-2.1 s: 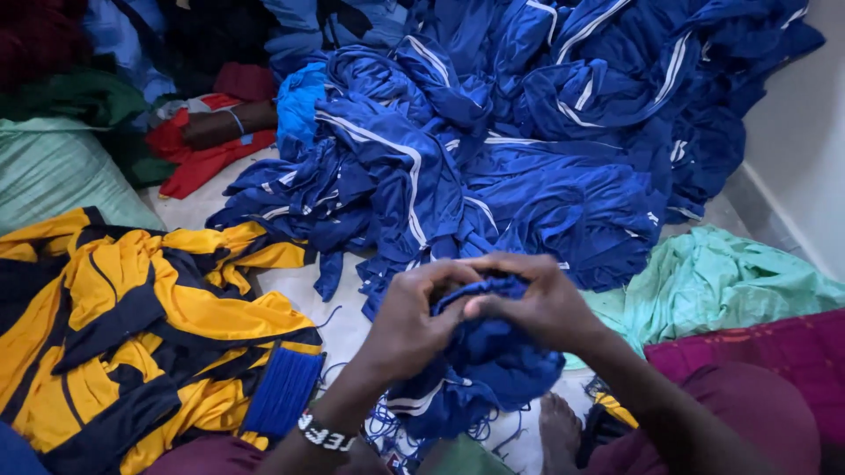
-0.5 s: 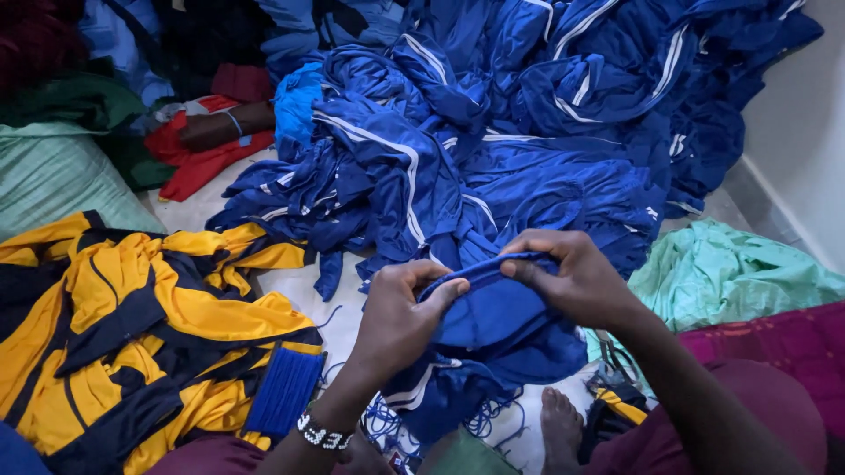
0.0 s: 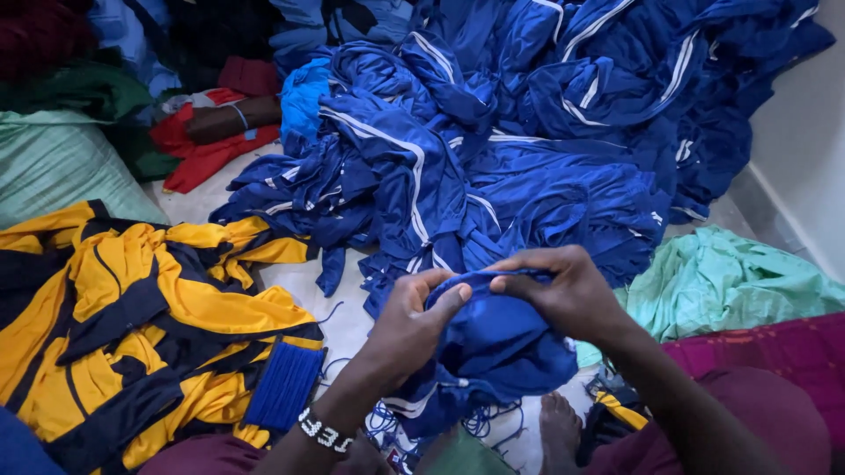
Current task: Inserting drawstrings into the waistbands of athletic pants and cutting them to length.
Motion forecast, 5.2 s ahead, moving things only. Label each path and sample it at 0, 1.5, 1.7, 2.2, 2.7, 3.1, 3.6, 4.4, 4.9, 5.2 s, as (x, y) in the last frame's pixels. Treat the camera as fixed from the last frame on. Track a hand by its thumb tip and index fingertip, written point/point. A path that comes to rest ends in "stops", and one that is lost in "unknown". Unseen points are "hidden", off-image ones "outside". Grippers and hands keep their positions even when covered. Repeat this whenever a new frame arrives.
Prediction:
left hand: (471, 296)/(482, 299) (462, 300)/(469, 314) (463, 303)/(467, 315) (461, 302)/(471, 318) (467, 312)/(468, 334) (464, 313)/(473, 323) (463, 318)/(468, 321) (466, 317)/(464, 322) (464, 322)/(463, 331) (468, 328)/(468, 333)
right hand: (493, 292)/(494, 279) (497, 294)/(494, 289) (496, 296)/(495, 297) (494, 290)/(490, 298) (493, 292)/(499, 304) (503, 305)/(514, 307) (488, 306)/(495, 303) (491, 300)/(506, 309) (502, 306)/(508, 308) (492, 308)/(496, 309)

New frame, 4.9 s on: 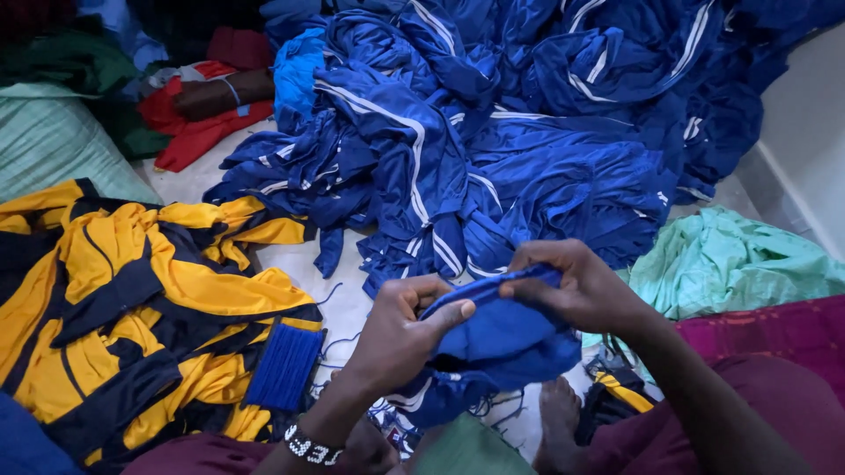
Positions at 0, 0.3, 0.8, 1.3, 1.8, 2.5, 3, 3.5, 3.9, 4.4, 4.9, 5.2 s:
blue athletic pants with white stripes: (499, 340) (495, 348) (500, 358) (499, 349) (498, 357) (493, 343) (481, 337) (485, 339) (489, 369) (493, 318) (489, 354) (480, 343)
left hand: (468, 309)/(467, 318) (472, 315)/(472, 319) (485, 336)/(480, 347) (484, 342)/(472, 330) (476, 329)/(466, 336) (457, 321)/(441, 245) (459, 302)/(465, 296) (466, 307)/(469, 296) (488, 322)/(488, 306) (442, 271)/(444, 311) (444, 316)/(458, 309) (461, 310)/(433, 367)
right hand: (507, 293)/(514, 296) (497, 295)/(501, 296) (496, 314)/(507, 316) (509, 312)/(519, 310) (496, 311)/(513, 315) (492, 284)/(489, 267) (484, 270)/(489, 262) (505, 272)/(512, 281) (477, 286)/(493, 310) (589, 221)/(576, 249) (511, 317)/(528, 308) (524, 274)/(532, 271)

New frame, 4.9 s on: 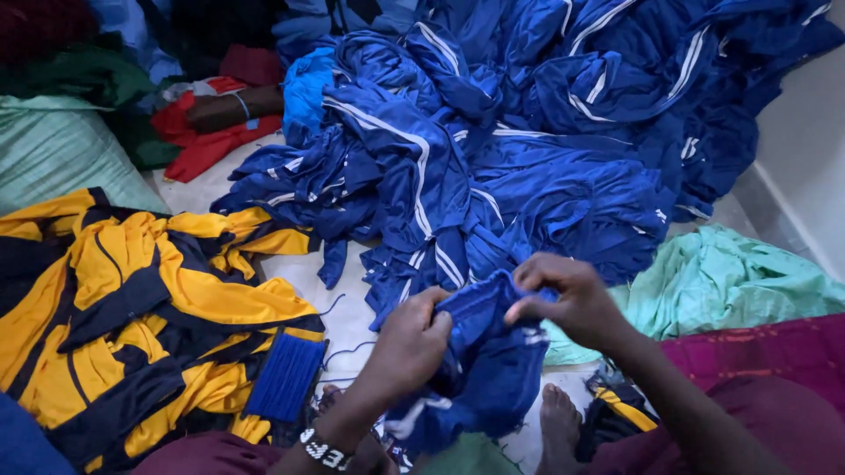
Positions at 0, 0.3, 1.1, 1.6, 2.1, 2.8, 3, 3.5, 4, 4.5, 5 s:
blue athletic pants with white stripes: (486, 356) (477, 345) (483, 339) (479, 318) (482, 351) (478, 339) (466, 348) (480, 347) (466, 350) (485, 344) (477, 360)
left hand: (442, 319)/(456, 312) (460, 313)/(431, 370) (447, 305)/(461, 264) (443, 287)/(447, 260) (468, 303)/(475, 294) (441, 292)/(455, 287) (439, 290)/(444, 280) (460, 299)/(461, 285) (448, 295)/(454, 281) (465, 304)/(468, 294) (456, 307)/(462, 298)
right hand: (508, 319)/(525, 311) (520, 277)/(527, 275) (515, 264)/(513, 247) (493, 250)/(495, 244) (469, 294)/(467, 274) (490, 259)/(491, 261) (465, 283)/(455, 273) (504, 266)/(508, 272) (468, 294)/(457, 274) (496, 269)/(490, 278) (465, 286)/(466, 295)

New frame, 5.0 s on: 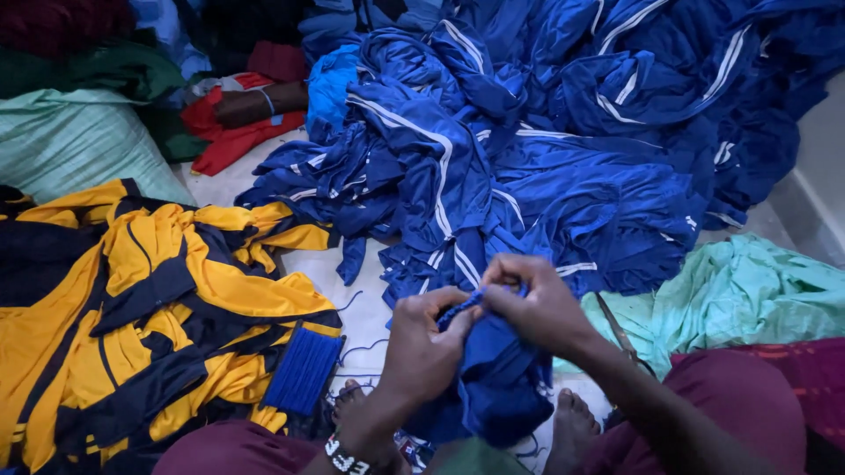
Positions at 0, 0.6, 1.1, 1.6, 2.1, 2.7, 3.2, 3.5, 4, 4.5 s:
blue athletic pants with white stripes: (495, 369) (494, 345) (473, 332) (478, 365) (497, 367) (507, 355) (496, 333) (511, 360) (509, 376) (510, 381)
left hand: (475, 315)/(482, 307) (464, 298)/(459, 342) (424, 268)/(435, 308) (480, 301)/(482, 296) (476, 305)/(483, 296) (476, 305)/(477, 302) (419, 311)/(449, 289) (483, 313)/(490, 316) (487, 337)/(465, 363) (486, 332)/(486, 349)
right hand: (485, 296)/(486, 305) (545, 252)/(526, 274) (543, 279)/(553, 284) (483, 332)/(478, 302) (466, 316)/(467, 288) (509, 279)/(506, 257) (534, 262)/(537, 261) (508, 281)/(518, 292) (495, 292)/(514, 317) (502, 292)/(514, 320)

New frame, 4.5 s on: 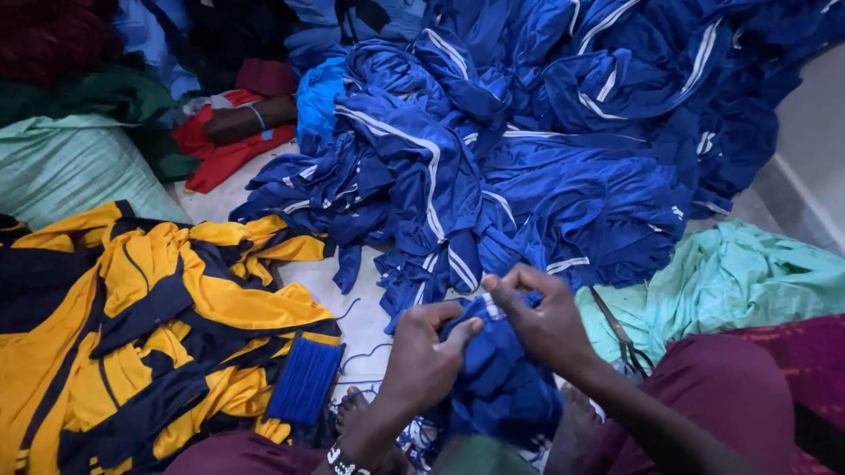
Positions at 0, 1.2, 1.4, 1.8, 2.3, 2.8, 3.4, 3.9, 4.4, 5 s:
blue athletic pants with white stripes: (502, 372) (498, 354) (473, 351) (485, 362) (485, 366) (467, 312) (514, 351) (493, 340) (505, 377) (502, 370)
left hand: (476, 326)/(477, 343) (483, 316)/(497, 349) (415, 290)/(434, 318) (482, 315)/(491, 318) (459, 338)/(473, 308) (343, 292)/(370, 260) (493, 313)/(499, 305) (422, 310)/(446, 298) (485, 325)/(494, 315) (491, 327)/(495, 328)
right hand: (489, 285)/(503, 313) (556, 320)/(559, 319) (561, 359)/(566, 357) (487, 335)/(481, 309) (502, 312)/(494, 304) (557, 252)/(554, 259) (548, 280)/(550, 293) (541, 274)/(534, 265) (483, 324)/(474, 287) (499, 303)/(509, 309)

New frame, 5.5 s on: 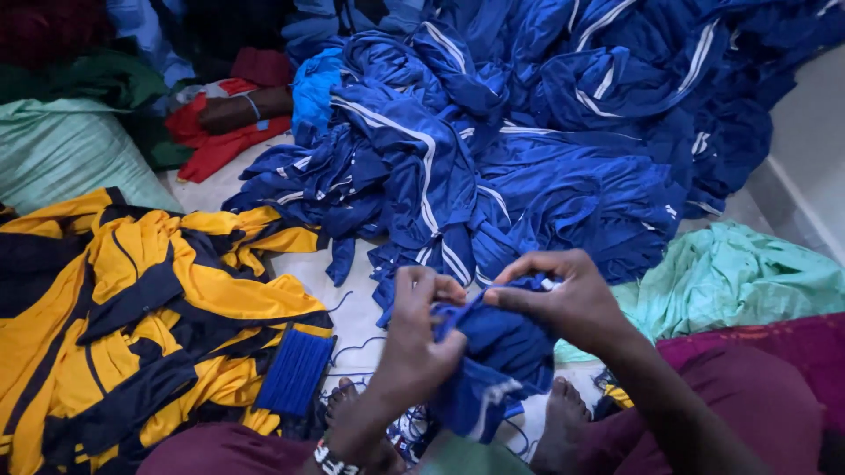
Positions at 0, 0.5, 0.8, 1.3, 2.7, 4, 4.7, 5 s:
blue athletic pants with white stripes: (491, 363) (488, 371) (489, 372) (490, 363) (503, 330) (423, 338) (462, 336) (463, 340)
left hand: (452, 333)/(460, 296) (473, 307)/(486, 311) (480, 308)/(492, 315) (473, 308)/(458, 266) (509, 363)/(497, 372) (349, 262)/(352, 295) (445, 304)/(432, 276) (427, 287)/(437, 286)
right hand: (493, 304)/(496, 291) (492, 301)/(499, 305) (508, 294)/(515, 294) (485, 277)/(482, 283) (602, 208)/(584, 222) (637, 259)/(632, 263) (471, 291)/(500, 262) (474, 295)/(494, 264)

